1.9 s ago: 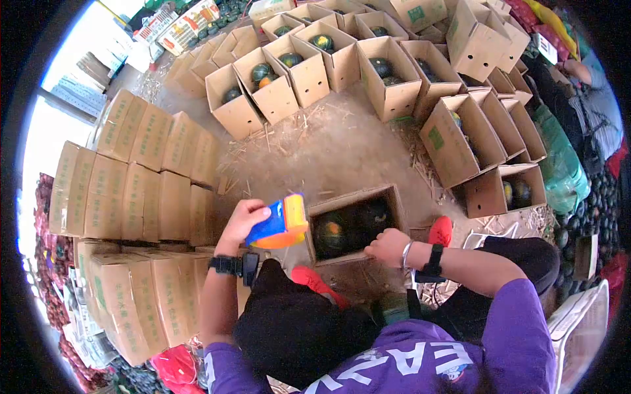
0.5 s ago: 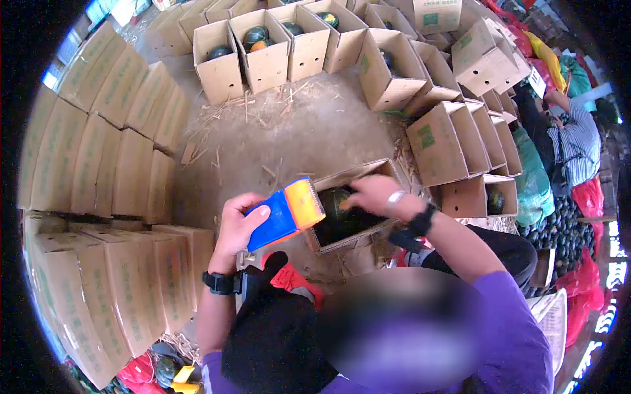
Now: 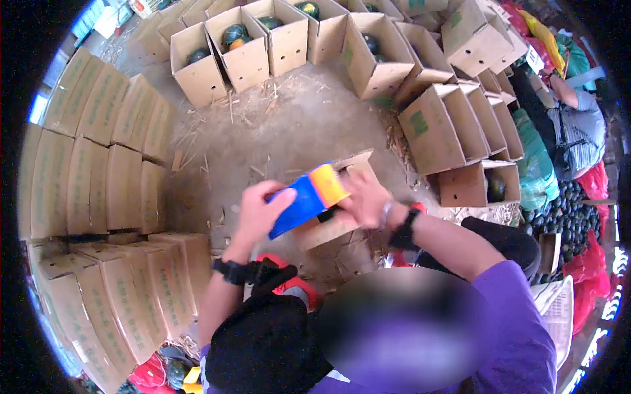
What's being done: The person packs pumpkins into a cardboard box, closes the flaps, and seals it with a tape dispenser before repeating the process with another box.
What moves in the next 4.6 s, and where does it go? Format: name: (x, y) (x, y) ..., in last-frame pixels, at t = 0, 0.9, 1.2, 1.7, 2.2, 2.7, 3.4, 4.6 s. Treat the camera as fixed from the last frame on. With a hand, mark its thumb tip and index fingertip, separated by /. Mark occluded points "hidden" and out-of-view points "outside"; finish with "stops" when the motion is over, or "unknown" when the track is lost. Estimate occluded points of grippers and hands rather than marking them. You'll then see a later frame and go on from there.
blue and orange tape dispenser: (307, 200) (317, 212) (325, 214) (351, 209) (288, 233) (264, 228) (248, 235) (307, 247)
cardboard box of pumpkins with green print: (333, 202) (339, 212) (340, 210) (340, 210) (330, 209) (331, 198) (310, 197) (312, 176)
left hand: (291, 195)/(285, 194) (291, 205)/(287, 203) (312, 204)/(304, 205) (360, 195)/(339, 195) (302, 222)/(279, 220) (262, 215)/(263, 224) (235, 218)/(246, 222) (306, 230)/(304, 233)
right hand: (342, 212)/(340, 192) (321, 208)/(315, 180) (362, 193)/(347, 194) (383, 182)/(383, 187) (369, 181)/(372, 191) (359, 196)/(355, 196) (323, 162)/(318, 157) (296, 214)/(297, 208)

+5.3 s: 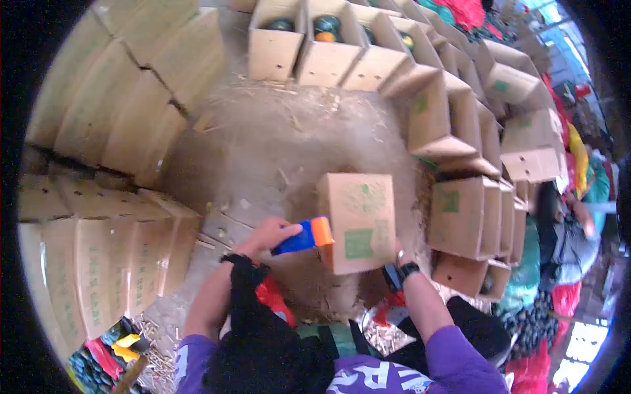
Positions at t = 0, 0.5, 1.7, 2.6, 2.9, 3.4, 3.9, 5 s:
blue and orange tape dispenser: (303, 236) (298, 215) (280, 219) (220, 176) (176, 160) (181, 157) (184, 145) (229, 203)
cardboard box of pumpkins with green print: (357, 223) (367, 211) (374, 247) (291, 207) (208, 154) (202, 152) (197, 142) (197, 142)
cardboard box of pumpkins with green print: (457, 217) (457, 217) (457, 217) (457, 217) (457, 217) (457, 217) (457, 217) (374, 192)
left hand: (301, 228)/(293, 231) (288, 189)/(299, 194) (311, 236)/(316, 227) (235, 217)/(239, 198) (196, 199)/(194, 181) (200, 188)/(199, 178) (196, 178)/(196, 165) (220, 221)/(224, 183)
right hand: (381, 229)/(380, 227) (398, 215)/(389, 196) (432, 263)/(411, 250) (297, 205)/(298, 209) (237, 160)/(242, 151) (203, 197)/(208, 195) (233, 115)/(238, 120) (438, 201)/(445, 196)

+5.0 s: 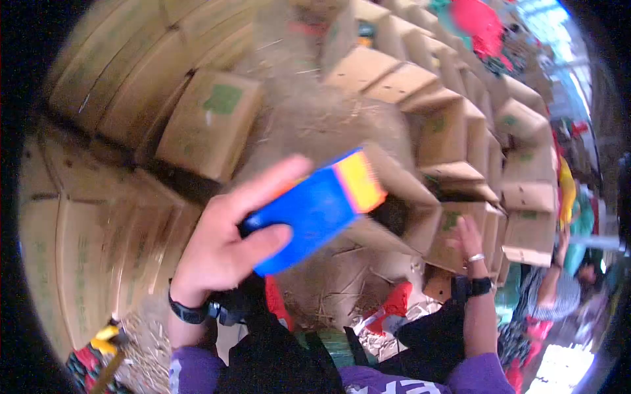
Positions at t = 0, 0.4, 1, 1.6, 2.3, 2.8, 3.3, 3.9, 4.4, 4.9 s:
blue and orange tape dispenser: (311, 211) (342, 172) (392, 246) (395, 219) (413, 230) (290, 218) (282, 218) (270, 247) (286, 221) (284, 213)
cardboard box of pumpkins with green print: (380, 202) (360, 204) (362, 200) (359, 217) (330, 203) (351, 212) (349, 238) (351, 215) (356, 212) (360, 205)
left hand: (296, 231)/(303, 184) (326, 162)/(319, 162) (386, 236)/(378, 224) (392, 206)/(379, 208) (424, 227)/(404, 218) (307, 216)/(278, 205) (291, 187)/(288, 203) (260, 217)/(271, 224) (274, 202)/(284, 212) (269, 191)/(276, 202)
right hand: (452, 221)/(456, 217) (420, 229)/(424, 216) (407, 205)/(408, 192) (398, 217)/(403, 196) (388, 218)/(390, 221) (410, 206)/(396, 205) (394, 264)/(392, 258) (400, 208)/(398, 201) (355, 278)/(351, 261) (326, 200)/(319, 182)

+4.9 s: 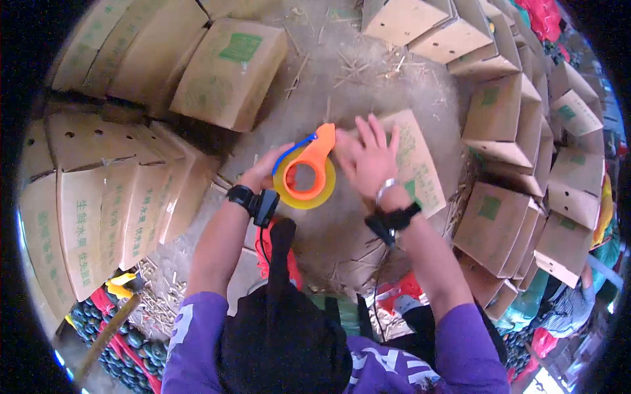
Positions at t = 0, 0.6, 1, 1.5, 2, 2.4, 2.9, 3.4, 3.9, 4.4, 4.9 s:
blue and orange tape dispenser: (305, 169) (315, 238) (320, 223) (367, 228) (332, 216) (317, 174) (311, 174) (358, 242) (323, 180) (274, 122) (108, 133)
cardboard box of pumpkins with green print: (392, 169) (380, 137) (397, 156) (427, 194) (412, 186) (452, 211) (528, 231) (437, 198) (452, 271) (350, 242) (132, 25)
left hand: (289, 143)/(297, 156) (315, 211)/(324, 221) (332, 206)/(323, 206) (360, 223)/(357, 207) (323, 208)/(316, 207) (302, 140)/(314, 155) (284, 143)/(299, 160) (358, 233)/(368, 231) (344, 213)/(356, 198) (303, 179)/(330, 156) (129, 203)/(122, 177)
right hand: (349, 160)/(342, 139) (386, 85)/(384, 78) (368, 118)/(364, 109) (403, 206)/(385, 203) (421, 177)/(408, 176) (440, 202)/(426, 197) (397, 215)/(380, 165) (478, 186)/(465, 200) (462, 252)/(446, 231) (425, 213)/(394, 195) (210, 76)/(234, 58)

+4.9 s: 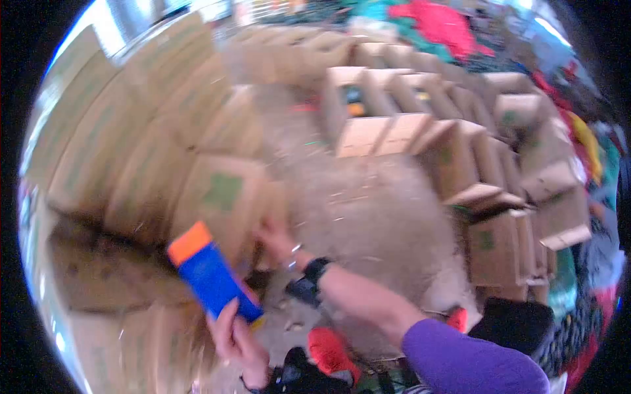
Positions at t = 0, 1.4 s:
blue and orange tape dispenser: (212, 276) (332, 338)
cardboard box of pumpkins with green print: (219, 207) (259, 262)
cardboard box of pumpkins with green print: (496, 249) (384, 295)
left hand: (238, 319)/(233, 303) (306, 338)/(308, 333)
right hand: (251, 229)/(259, 210) (433, 324)/(433, 315)

